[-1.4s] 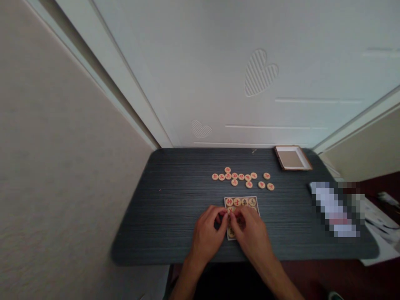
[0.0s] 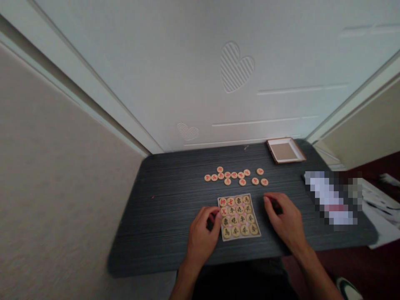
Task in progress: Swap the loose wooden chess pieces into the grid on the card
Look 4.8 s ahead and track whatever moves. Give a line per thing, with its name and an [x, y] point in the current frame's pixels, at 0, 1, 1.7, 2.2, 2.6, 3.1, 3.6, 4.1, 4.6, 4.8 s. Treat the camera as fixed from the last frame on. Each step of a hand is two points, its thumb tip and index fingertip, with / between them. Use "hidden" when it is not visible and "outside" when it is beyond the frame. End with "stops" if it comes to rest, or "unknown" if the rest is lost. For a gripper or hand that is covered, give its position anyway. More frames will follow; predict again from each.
round wooden chess piece with red character: [242, 182] [243, 181] [241, 183] [242, 180] [226, 182] [209, 197] [203, 201] [203, 201] [211, 201] [224, 206]
round wooden chess piece with red character: [264, 182] [264, 182] [264, 182] [264, 182] [264, 182] [263, 179] [261, 178] [255, 178] stops
left hand: [219, 215]/[221, 211] [244, 183]/[246, 184] [243, 185]/[241, 185] [241, 183]/[242, 181] [225, 189]/[232, 182] [212, 200]/[212, 195] [206, 205]/[204, 199] [206, 205]/[204, 199] [214, 205]/[211, 200] [227, 209]/[226, 204]
right hand: [266, 201]/[264, 198] [263, 205]/[259, 204] [264, 205]/[259, 204] [265, 204]/[261, 202] [265, 199]/[263, 191] [258, 185]/[260, 172] [255, 183]/[257, 170] [252, 182]/[250, 172] [258, 187]/[256, 176] [258, 202]/[253, 192]

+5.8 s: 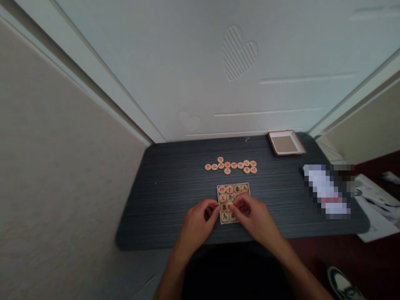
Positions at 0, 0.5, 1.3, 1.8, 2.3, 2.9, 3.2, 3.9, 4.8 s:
round wooden chess piece with red character: [220, 159] [220, 159] [220, 159] [220, 159] [220, 159] [220, 159] [220, 159] [216, 156] [235, 186]
left hand: [218, 208]/[219, 207] [220, 210]/[221, 208] [220, 209]/[221, 208] [216, 202]/[216, 202] [213, 173]/[213, 164] [218, 168]/[217, 162] [221, 159]/[222, 157] [220, 158]/[220, 156] [235, 188]/[236, 182]
right hand: [231, 206]/[233, 209] [227, 207]/[228, 209] [228, 212]/[226, 211] [259, 193]/[259, 191] [266, 192]/[263, 191] stops

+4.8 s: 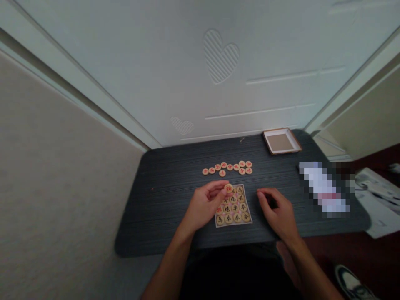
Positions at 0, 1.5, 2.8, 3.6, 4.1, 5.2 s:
left hand: [228, 191]/[229, 184] [221, 197]/[224, 193] [227, 197]/[228, 193] [232, 196]/[233, 192] [222, 183]/[225, 178] [210, 174]/[211, 167]
right hand: [260, 196]/[257, 194] [234, 193]/[233, 192] [234, 197]/[232, 193] [256, 191]/[252, 187] stops

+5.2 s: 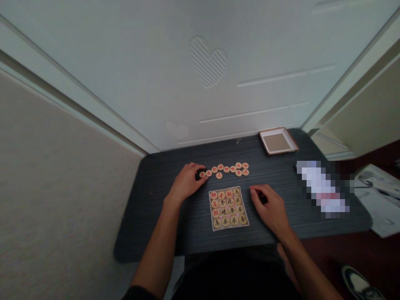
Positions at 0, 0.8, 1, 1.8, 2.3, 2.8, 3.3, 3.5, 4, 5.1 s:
left hand: [208, 177]/[208, 170] [219, 180]/[218, 172] [220, 180]/[218, 173] [222, 168]/[224, 163] [223, 168]/[224, 169] [226, 169]/[225, 168] [236, 167]/[237, 165] [234, 166]/[236, 165] [239, 164]/[239, 164] [240, 167]/[240, 164]
right hand: [254, 192]/[250, 190] [253, 192]/[249, 191] [253, 192]/[249, 190] [253, 192]/[249, 191] [253, 192]/[249, 191] [253, 192]/[249, 191] [253, 192]/[249, 190] [253, 192]/[249, 190] [247, 184]/[242, 174] [250, 180]/[244, 175]

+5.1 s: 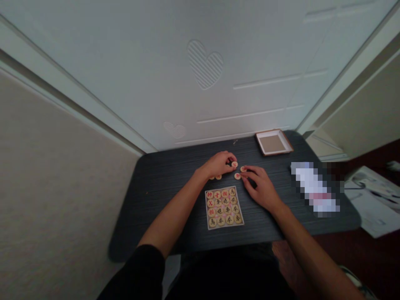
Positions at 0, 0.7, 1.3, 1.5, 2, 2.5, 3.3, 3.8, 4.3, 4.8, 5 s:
round wooden chess piece with red character: [234, 164] [224, 167] [211, 211] [215, 213] [224, 213] [230, 207] [214, 223] stops
left hand: [236, 167]/[237, 164] [228, 169]/[226, 166] [215, 214]/[211, 210] [217, 216]/[218, 212] [222, 220]/[224, 211] [195, 211]/[201, 210] [209, 226]/[209, 228] [209, 226]/[210, 228] [209, 225]/[209, 225] stops
right hand: [245, 180]/[239, 175] [250, 175]/[246, 173] [254, 178]/[250, 176] [241, 201]/[238, 198] [228, 216]/[228, 214] [233, 213]/[229, 208] [218, 222]/[215, 222] stops

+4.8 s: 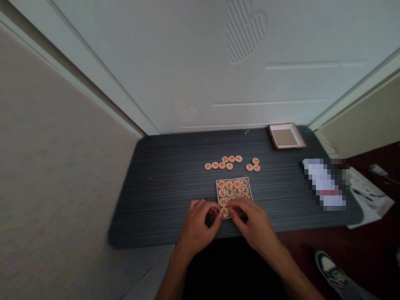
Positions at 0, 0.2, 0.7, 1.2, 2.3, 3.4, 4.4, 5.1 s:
round wooden chess piece with red character: [229, 166] [229, 166] [229, 166] [229, 166] [229, 166] [238, 184] [242, 212] [249, 183]
left hand: [220, 213]/[220, 213] [221, 213]/[220, 213] [220, 212]/[220, 213] [211, 199]/[214, 202] [232, 171]/[231, 169] [239, 190]/[242, 180] [241, 215]/[246, 209] [226, 192]/[229, 183]
right hand: [232, 211]/[227, 209] [232, 211]/[228, 210] [233, 212]/[228, 210] [268, 193]/[264, 190] [269, 192]/[264, 190] [268, 192]/[264, 189] [246, 218]/[242, 210] [252, 185]/[250, 180]

